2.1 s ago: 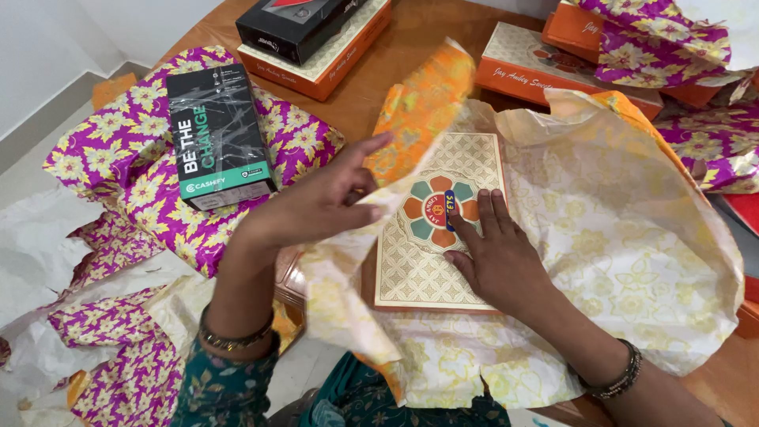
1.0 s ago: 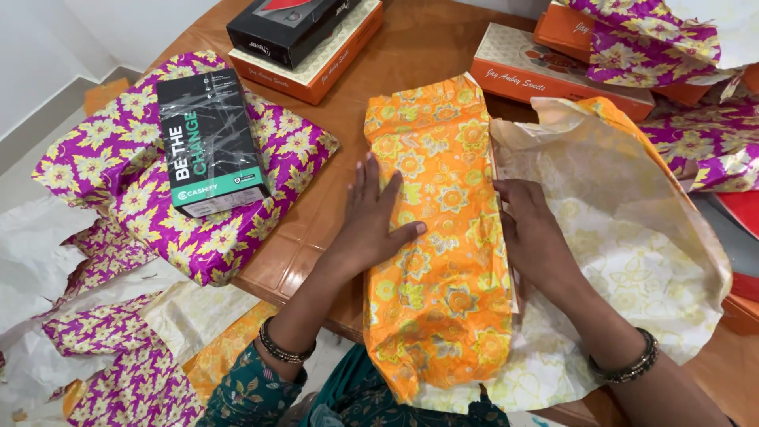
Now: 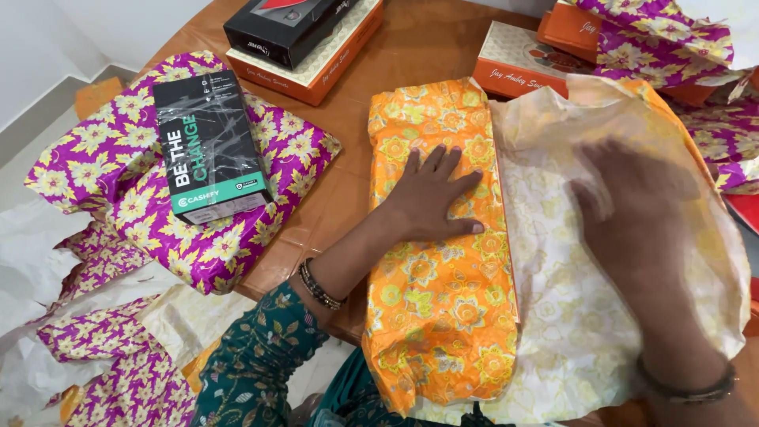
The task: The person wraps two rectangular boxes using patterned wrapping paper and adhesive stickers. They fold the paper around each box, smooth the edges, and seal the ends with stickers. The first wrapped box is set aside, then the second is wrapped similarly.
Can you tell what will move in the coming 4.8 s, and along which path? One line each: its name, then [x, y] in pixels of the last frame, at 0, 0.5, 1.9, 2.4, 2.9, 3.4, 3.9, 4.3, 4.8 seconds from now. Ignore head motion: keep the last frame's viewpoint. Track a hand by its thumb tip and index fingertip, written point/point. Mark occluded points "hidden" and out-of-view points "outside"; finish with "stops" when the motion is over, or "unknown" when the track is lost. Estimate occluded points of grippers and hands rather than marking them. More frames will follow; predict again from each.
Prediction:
orange floral wrapping paper: [498, 243] [491, 238] [487, 245] [492, 247] [475, 243] [478, 230] [485, 230] stops
small blue glue sachet: hidden hidden [645, 332] [554, 232] [434, 101] [407, 118] [426, 127] [430, 136] [418, 123]
left hand: [477, 233]/[477, 174] [465, 202]/[475, 168] [436, 158]/[442, 148] [434, 188]/[434, 175] [407, 135]/[413, 112] [380, 127]/[377, 112] [398, 155]/[368, 106] [396, 155]/[377, 111] [396, 154]/[380, 113]
right hand: [566, 194]/[583, 149] [501, 274]/[515, 220] [650, 335]/[658, 303] [632, 259]/[651, 231] [432, 111]/[448, 82] [415, 114]/[407, 107] [431, 129]/[417, 134] [431, 134]/[426, 135] [417, 128]/[414, 125]

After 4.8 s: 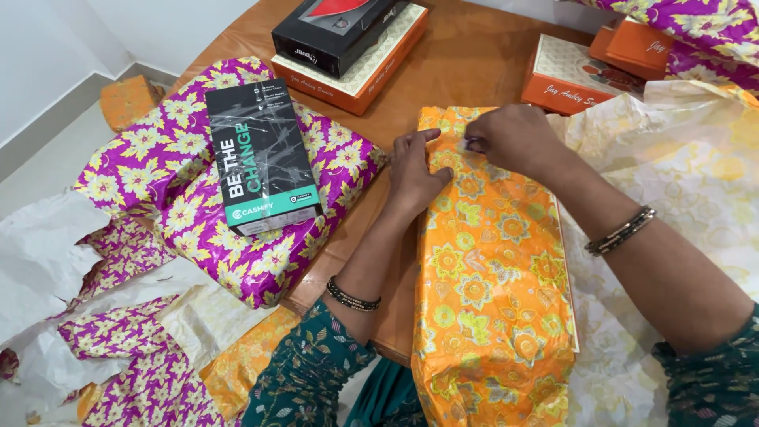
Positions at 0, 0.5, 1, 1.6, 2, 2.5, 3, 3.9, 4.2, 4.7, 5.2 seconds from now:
orange floral wrapping paper: [540, 255] [544, 258] [549, 266] [543, 280] [550, 266] [552, 267] [551, 265] [552, 266] [556, 273] [509, 265] [500, 276]
small blue glue sachet: [474, 145] [498, 169] [550, 186] [555, 263] [572, 337] [508, 367] [550, 353] hidden hidden [754, 388] [754, 388]
left hand: [449, 174]/[434, 133] [451, 174]/[448, 141] [491, 228]/[504, 207] [493, 233]/[498, 214] [514, 315]/[526, 265] [470, 377]/[498, 287] [472, 379]/[498, 290] [475, 383]/[488, 288] [493, 317]/[495, 268] [436, 260]/[417, 196] [420, 256]/[408, 215]
right hand: [473, 150]/[469, 146] [512, 164]/[498, 167] [557, 187]/[542, 184] [562, 273]/[544, 266] [593, 344]/[558, 331] [524, 370]/[494, 350] [569, 367]/[535, 349] [742, 407]/[741, 361] [677, 355]/[688, 304] [500, 353]/[477, 298] [497, 236]/[504, 178]

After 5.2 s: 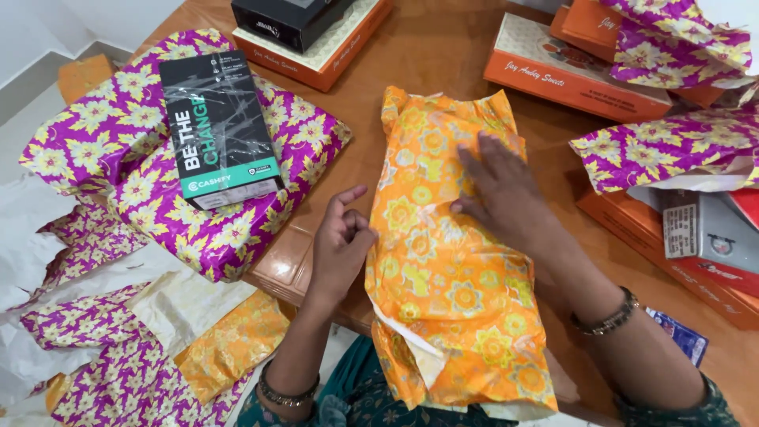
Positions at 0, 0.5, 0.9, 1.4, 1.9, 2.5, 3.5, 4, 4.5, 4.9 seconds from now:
orange floral wrapping paper: [453, 249] [449, 256] [447, 246] [443, 239] [441, 240] [442, 243] [441, 243] [441, 238] [448, 244] [442, 254]
left hand: [374, 232]/[363, 192] [386, 249]/[364, 199] [374, 241]/[384, 229] [369, 237]/[382, 229] [369, 243]/[380, 230] [361, 321]/[348, 242] [350, 313]/[352, 272] [442, 171]/[442, 135] [442, 146]/[427, 135] [423, 138]/[424, 139]
right hand: [451, 210]/[456, 152] [419, 246]/[411, 188] [398, 405]/[371, 321] [461, 360]/[431, 306] [450, 358]/[420, 320] [421, 382]/[372, 332] [403, 365]/[372, 347] [402, 372]/[369, 342] [415, 379]/[384, 358] [422, 176]/[428, 132]

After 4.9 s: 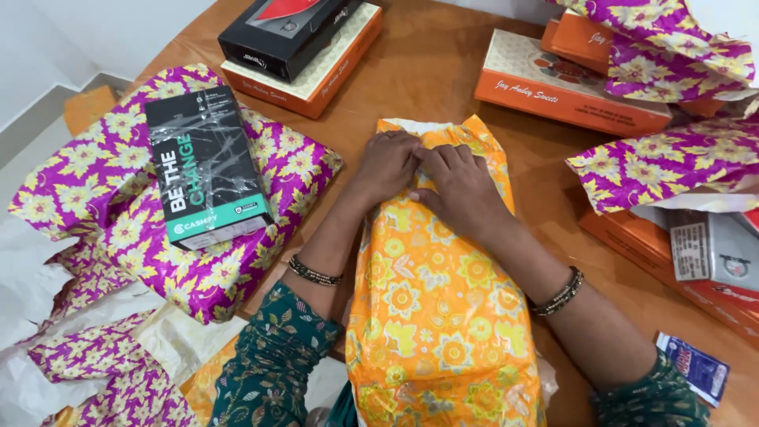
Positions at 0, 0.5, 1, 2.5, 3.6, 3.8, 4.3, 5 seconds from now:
left hand: [416, 154]/[417, 155] [373, 124]/[363, 118] [389, 135]/[381, 134] [408, 140]/[402, 151] [374, 116]/[391, 109] [376, 121]/[374, 115] [374, 149]/[380, 142] [428, 158]/[423, 155]
right hand: [415, 195]/[419, 150] [418, 190]/[422, 145] [417, 184]/[422, 143] [467, 145]/[468, 129] [471, 160]/[442, 155] [469, 158]/[441, 152] [466, 159]/[440, 153] [466, 190]/[464, 173]

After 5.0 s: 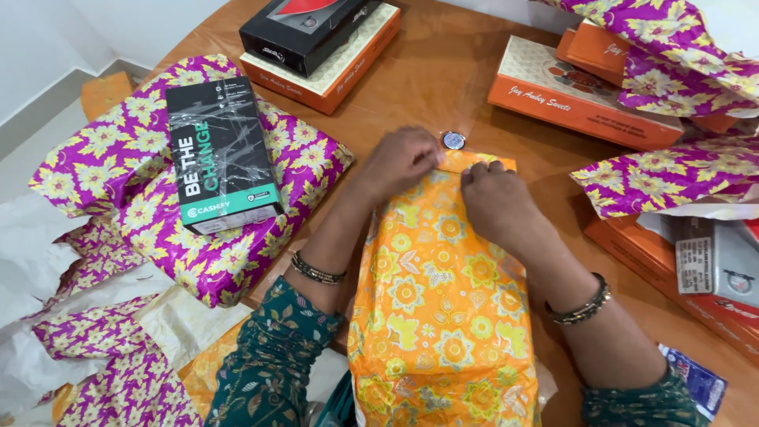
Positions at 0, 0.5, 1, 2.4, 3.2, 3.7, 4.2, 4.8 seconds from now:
orange floral wrapping paper: [442, 285] [457, 304] [424, 214] [490, 291] [467, 275] [476, 269] [473, 283] [475, 282]
left hand: [439, 162]/[435, 158] [424, 173]/[412, 184] [317, 172]/[322, 173] [528, 239]/[535, 195] [514, 232]/[511, 192] [500, 203]/[485, 184] [498, 190]/[493, 179] [506, 188]/[508, 187]
right hand: [475, 196]/[474, 180] [470, 224]/[450, 183] [517, 209]/[504, 161] outside/[427, 388] outside/[438, 395] [455, 424]/[421, 379] [514, 195]/[510, 180] [527, 188]/[549, 168]

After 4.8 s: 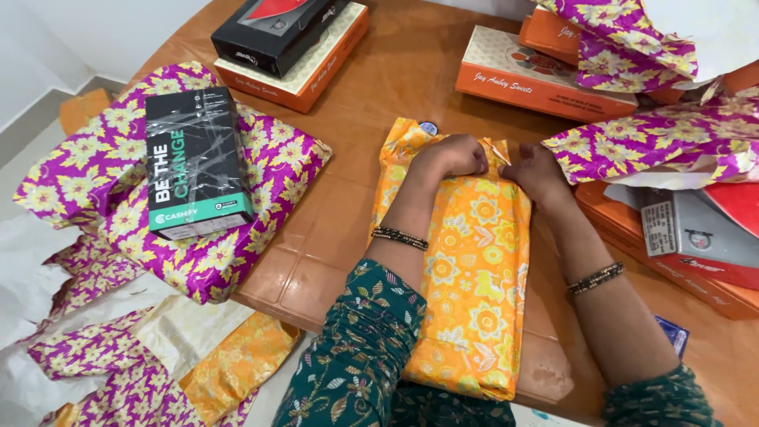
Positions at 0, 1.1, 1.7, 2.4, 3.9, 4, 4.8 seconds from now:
orange floral wrapping paper: [459, 263] [455, 260] [455, 259] [448, 260] [452, 271] [452, 270] [432, 284]
left hand: [481, 171]/[483, 170] [486, 152]/[491, 137] [473, 148]/[469, 149] [403, 141]/[390, 127] [425, 167]/[436, 148] [428, 170]/[441, 155] [438, 187]/[446, 176]
right hand: [502, 169]/[521, 149] [507, 161]/[506, 162] [491, 156]/[500, 143] [471, 158]/[476, 164] [487, 179]/[477, 158] [483, 186]/[471, 165] [448, 282]/[432, 246]

